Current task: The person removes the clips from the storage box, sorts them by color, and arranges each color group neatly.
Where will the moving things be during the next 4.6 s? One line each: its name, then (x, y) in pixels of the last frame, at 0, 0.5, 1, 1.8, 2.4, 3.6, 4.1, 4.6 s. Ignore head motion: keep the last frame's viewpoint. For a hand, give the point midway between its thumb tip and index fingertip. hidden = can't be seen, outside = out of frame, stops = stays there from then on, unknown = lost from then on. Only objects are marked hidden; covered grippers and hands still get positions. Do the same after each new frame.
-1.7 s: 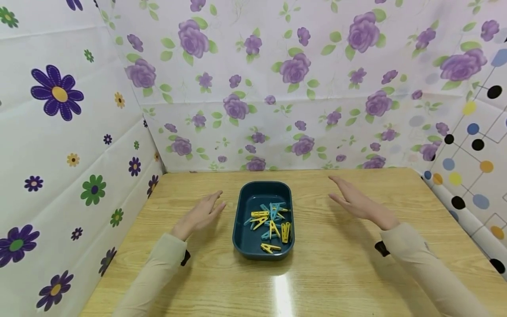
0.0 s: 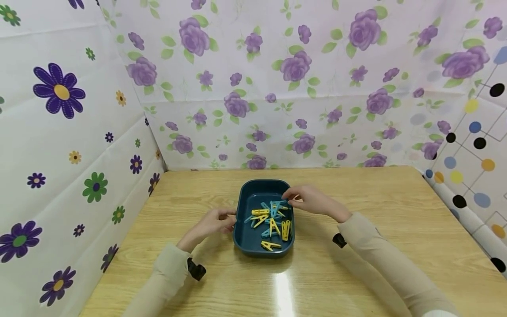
blue clothespin: (274, 209) (274, 209) (274, 208) (276, 203) (282, 192) (311, 190) (311, 197) (311, 198)
left hand: (235, 214) (235, 220) (234, 221) stops
right hand: (281, 199) (274, 199) (271, 200) (276, 199) (284, 194) (308, 192) (308, 204) (310, 199)

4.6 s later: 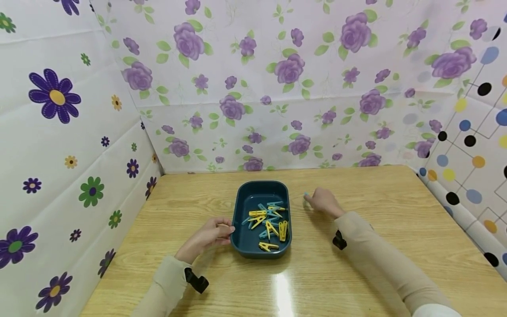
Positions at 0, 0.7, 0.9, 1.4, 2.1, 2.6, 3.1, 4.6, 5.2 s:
blue clothespin: (272, 212) (272, 212) (272, 212) (272, 212) (272, 211) (271, 211) (272, 202) (298, 190) (312, 194)
right hand: (306, 200) (284, 191) (277, 194) (267, 208) (270, 212) (269, 209) (271, 201) (296, 192) (310, 198)

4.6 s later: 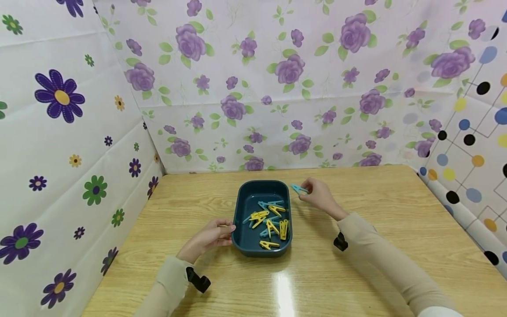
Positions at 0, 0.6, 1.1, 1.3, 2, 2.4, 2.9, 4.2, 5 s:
blue clothespin: (299, 189) (312, 193) (314, 197) stops
right hand: (297, 191) (310, 197) (314, 200) (313, 200) (318, 202) (317, 202) (309, 192) (273, 202) (270, 219)

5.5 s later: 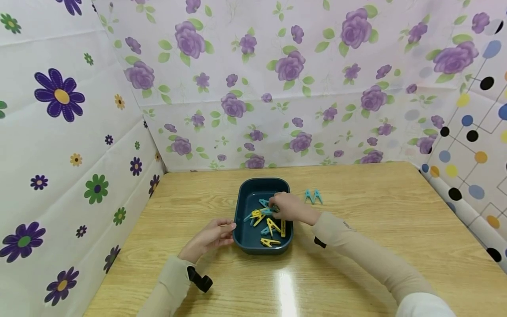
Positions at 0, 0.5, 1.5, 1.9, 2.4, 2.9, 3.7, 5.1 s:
blue clothespin: (269, 211) (269, 200) (288, 189) (299, 189) (307, 192) (314, 194) (327, 195) (325, 195)
right hand: (267, 211) (269, 202) (286, 191) (296, 191) (304, 195) (312, 199) (325, 200) (325, 194)

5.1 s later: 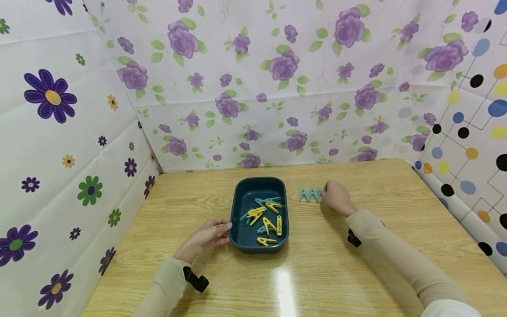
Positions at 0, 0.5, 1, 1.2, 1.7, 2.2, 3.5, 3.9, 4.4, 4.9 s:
right hand: (320, 193) (317, 181) (313, 177) (302, 178) (280, 184) (269, 191) (260, 202) (257, 198) stops

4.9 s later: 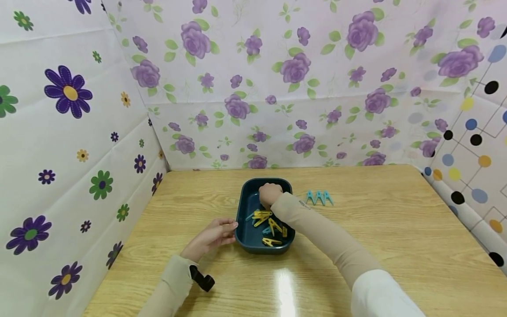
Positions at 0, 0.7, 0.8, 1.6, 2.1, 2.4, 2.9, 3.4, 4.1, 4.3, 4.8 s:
blue clothespin: hidden hidden hidden (264, 194) (264, 190) (266, 187) (269, 186) (276, 186) (290, 189) (295, 190) (305, 192)
right hand: (262, 200) (262, 198) (262, 198) (269, 193) (265, 190) (265, 187) (268, 186) (276, 187) (289, 191) (294, 192) (302, 194)

